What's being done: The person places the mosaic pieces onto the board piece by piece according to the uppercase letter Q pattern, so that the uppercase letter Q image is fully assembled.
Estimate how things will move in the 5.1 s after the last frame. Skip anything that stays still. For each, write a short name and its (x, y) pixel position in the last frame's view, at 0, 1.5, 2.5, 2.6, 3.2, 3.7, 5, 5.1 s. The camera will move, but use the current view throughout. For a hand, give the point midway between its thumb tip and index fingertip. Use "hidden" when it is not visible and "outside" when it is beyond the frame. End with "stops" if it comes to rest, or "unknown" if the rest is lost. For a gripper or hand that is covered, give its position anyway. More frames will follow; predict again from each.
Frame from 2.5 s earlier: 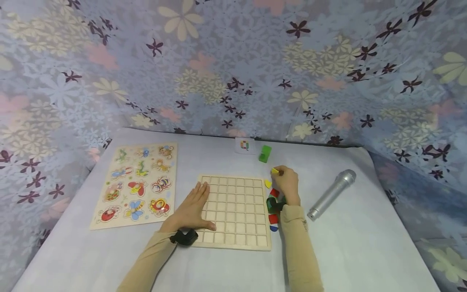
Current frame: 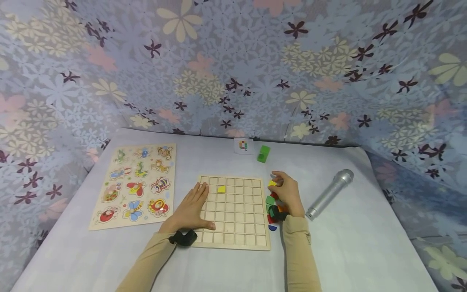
yellow quarter-circle tile: (272, 184) (240, 187) stops
red square tile: (274, 195) (274, 195) (274, 195) (273, 194) (270, 186) (245, 182) (231, 189) (231, 189)
right hand: (275, 179) (247, 185) (279, 184) (279, 187) (274, 186) (253, 180) (281, 187) (280, 192)

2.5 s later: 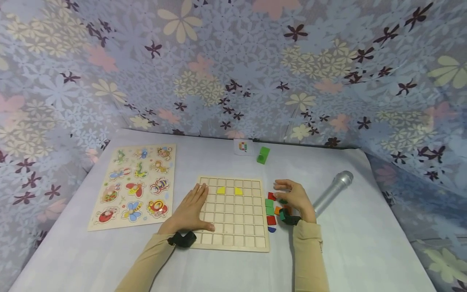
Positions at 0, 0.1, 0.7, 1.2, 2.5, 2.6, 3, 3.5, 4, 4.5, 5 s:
red square tile: (271, 196) (272, 196) (269, 187) (244, 183) (230, 191) stops
green square tile: (269, 203) (269, 203) (269, 203) (269, 203) (269, 203) (269, 203) (268, 200) (270, 195) (249, 195) (237, 202) (239, 199)
right hand: (278, 186) (279, 189) (273, 187) (252, 181) (280, 189) (280, 193) (275, 196) (275, 194) (257, 192) (245, 198) (244, 198)

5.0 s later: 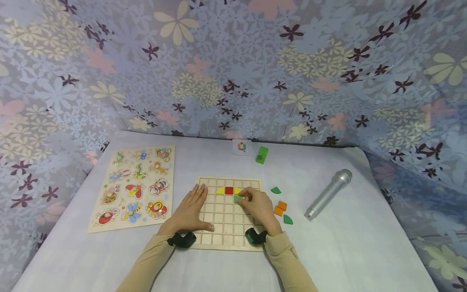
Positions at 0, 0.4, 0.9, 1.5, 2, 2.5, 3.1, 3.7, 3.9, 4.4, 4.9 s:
green square tile: hidden hidden (269, 200) (256, 190) (240, 206) stops
green quarter-circle tile: (276, 191) (276, 191) (276, 191) (276, 191) (276, 191) (276, 191) (278, 191) (282, 192) (269, 192) (239, 209) (237, 218)
right hand: (243, 198) (258, 192) (273, 200) (262, 191) (246, 204) (257, 193) (283, 185) (278, 188) (274, 184) (247, 208) (243, 216)

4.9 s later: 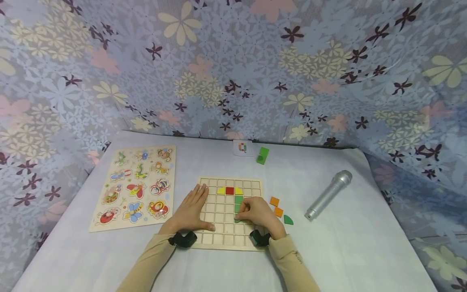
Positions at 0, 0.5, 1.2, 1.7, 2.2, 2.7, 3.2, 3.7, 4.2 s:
green quarter-circle tile: (288, 220) (288, 219) (287, 219) (278, 195) (243, 204) (218, 215) stops
right hand: (243, 216) (261, 202) (290, 216) (277, 194) (250, 198) (225, 213) (226, 214) (227, 215) (277, 186)

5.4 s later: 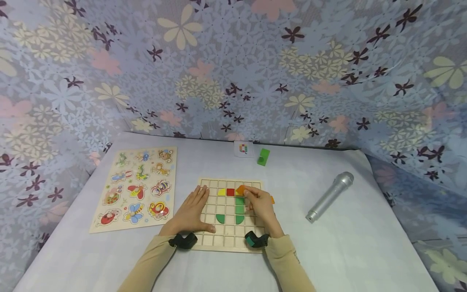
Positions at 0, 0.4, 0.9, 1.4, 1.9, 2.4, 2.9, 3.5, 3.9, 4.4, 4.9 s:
orange square tile: (241, 191) (222, 207) stops
orange square tile: (271, 200) (271, 200) (271, 200) (270, 200) (269, 200) (272, 194) (242, 194) (221, 200) stops
red square tile: (272, 219) (272, 219) (272, 219) (272, 219) (272, 219) (272, 219) (272, 219) (272, 219) (272, 219) (272, 219) (271, 209)
right hand: (249, 189) (229, 204) (227, 207) (252, 188) (276, 197) (275, 193) (249, 193) (229, 197) (231, 198) (274, 199) (276, 207)

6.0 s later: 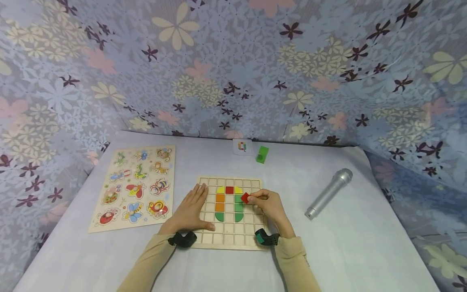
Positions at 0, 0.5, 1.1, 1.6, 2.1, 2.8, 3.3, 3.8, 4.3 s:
red square tile: (246, 198) (229, 217) stops
blue semicircle tile: (271, 220) (271, 220) (268, 207) (267, 198) (276, 193) (274, 192) (260, 204) (241, 227) hidden
right hand: (254, 198) (236, 215) (266, 187) (273, 194) (282, 190) (281, 190) (265, 203) (246, 227) unknown

